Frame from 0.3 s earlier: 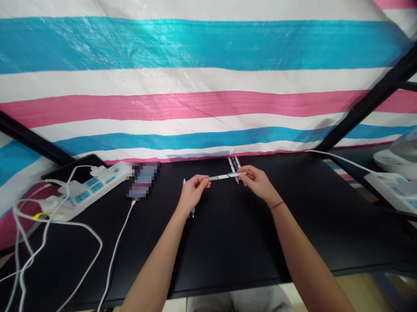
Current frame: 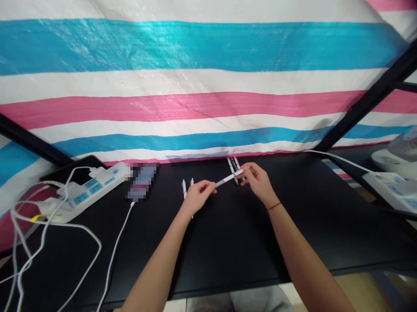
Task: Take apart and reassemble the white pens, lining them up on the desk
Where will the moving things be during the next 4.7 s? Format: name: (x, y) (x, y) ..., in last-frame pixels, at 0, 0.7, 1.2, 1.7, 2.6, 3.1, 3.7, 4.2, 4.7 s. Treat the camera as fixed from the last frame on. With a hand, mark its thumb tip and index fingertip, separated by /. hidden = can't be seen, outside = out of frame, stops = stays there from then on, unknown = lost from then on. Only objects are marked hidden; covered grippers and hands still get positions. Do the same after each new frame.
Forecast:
white pen with gray grip: (229, 179) (240, 182) (240, 186) stops
left hand: (215, 185)/(216, 187) (244, 192)/(243, 186) (244, 194)/(242, 190) stops

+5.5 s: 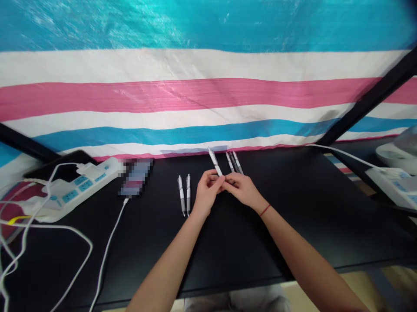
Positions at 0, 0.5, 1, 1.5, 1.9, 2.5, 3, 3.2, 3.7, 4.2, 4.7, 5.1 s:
white pen with gray grip: (218, 168) (247, 165) (241, 163) stops
white pen with gray grip: (188, 194) (188, 194) (194, 182) (207, 176) (222, 179) (222, 183) (218, 187) (220, 183) (223, 184) stops
white pen with gray grip: (182, 195) (182, 195) (188, 175) (187, 189) stops
left hand: (224, 177)/(220, 172) (192, 184)/(185, 181) (197, 184)/(196, 179) (208, 180)/(211, 177) (216, 188)/(216, 183) (212, 188)/(213, 190) (214, 187)/(213, 192) (215, 190)/(213, 181) (209, 186)/(211, 182) stops
right hand: (223, 183)/(221, 184) (249, 170)/(251, 177) (245, 173)/(244, 173) (226, 182)/(224, 170) (230, 177)/(230, 181) (231, 182)/(230, 182) (230, 186)/(227, 187) (232, 181)/(232, 177) (241, 177)/(241, 186) (240, 180)/(240, 179) stops

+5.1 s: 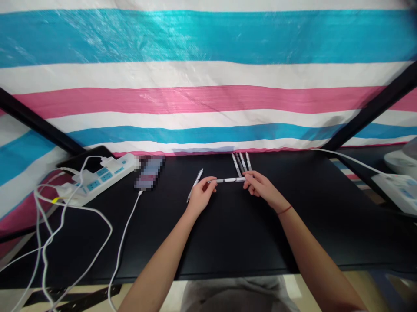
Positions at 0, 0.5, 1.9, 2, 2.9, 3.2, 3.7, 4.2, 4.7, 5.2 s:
white pen with gray grip: (229, 180) (236, 176) (230, 177) (230, 177) (229, 179) (230, 179) (228, 178) (229, 179) (230, 177) (241, 185)
left hand: (216, 182)/(216, 179) (214, 180)/(215, 177) (216, 182)/(214, 175) (217, 183)/(214, 178) (216, 181)/(214, 179) (216, 181)/(215, 180) (216, 181)/(215, 179) (215, 180)/(214, 180) (217, 184)/(216, 180) (235, 198)/(236, 192)
right hand: (245, 177)/(243, 178) (252, 174)/(252, 173) (249, 175)/(247, 172) (249, 174)/(247, 171) (251, 173)/(250, 180) (253, 172)/(251, 179) (250, 175)/(249, 174) (249, 177)/(249, 182) (253, 170)/(249, 174) (249, 175)/(251, 162)

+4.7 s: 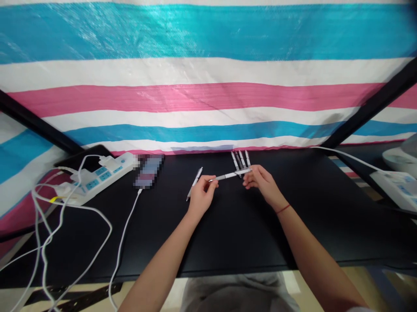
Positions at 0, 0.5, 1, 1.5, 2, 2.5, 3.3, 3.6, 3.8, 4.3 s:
white pen with gray grip: (229, 175) (241, 183) (238, 191) stops
left hand: (216, 183)/(215, 178) (235, 196)/(235, 190) (239, 199)/(235, 193) (239, 197)/(236, 192) (240, 197)/(238, 197) stops
right hand: (252, 168)/(249, 172) (248, 174)/(250, 160) (237, 183)/(237, 170) (237, 182)/(237, 167) (237, 181)/(239, 164) (238, 180)/(239, 169) stops

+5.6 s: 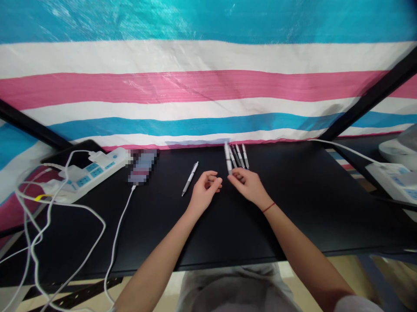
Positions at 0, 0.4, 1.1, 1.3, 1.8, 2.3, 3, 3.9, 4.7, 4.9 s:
white pen with gray grip: (229, 162) (252, 157) (247, 155) stops
white pen with gray grip: (190, 179) (190, 179) (190, 176) (206, 172) (218, 184) (219, 180) (222, 174) stops
left hand: (221, 179)/(217, 175) (219, 180)/(219, 181) (192, 177)/(190, 176) (203, 175)/(205, 173) (213, 188)/(210, 191) (215, 184)/(212, 186) (216, 181)/(213, 172) (210, 175)/(211, 173) stops
right hand: (231, 177)/(230, 177) (255, 163)/(254, 165) (256, 163)/(254, 163) (244, 167)/(241, 165) (229, 182)/(231, 186) (233, 175)/(237, 185) (237, 174)/(235, 168) (240, 170)/(241, 168) (241, 167)/(241, 166) (240, 169)/(239, 172)

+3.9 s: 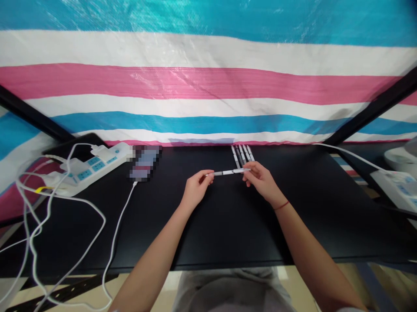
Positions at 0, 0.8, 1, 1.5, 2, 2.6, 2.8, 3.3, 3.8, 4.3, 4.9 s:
white pen with gray grip: (227, 172) (227, 172) (227, 172) (230, 171) (237, 164) (237, 164) (237, 164) (237, 165) (230, 169) stops
right hand: (244, 171)/(244, 169) (245, 168)/(244, 167) (244, 170)/(242, 172) (246, 170)/(245, 167) (258, 163)/(261, 161) (260, 162)/(262, 159) (261, 162)/(262, 159) (260, 161)/(260, 159) (250, 167)/(249, 164) stops

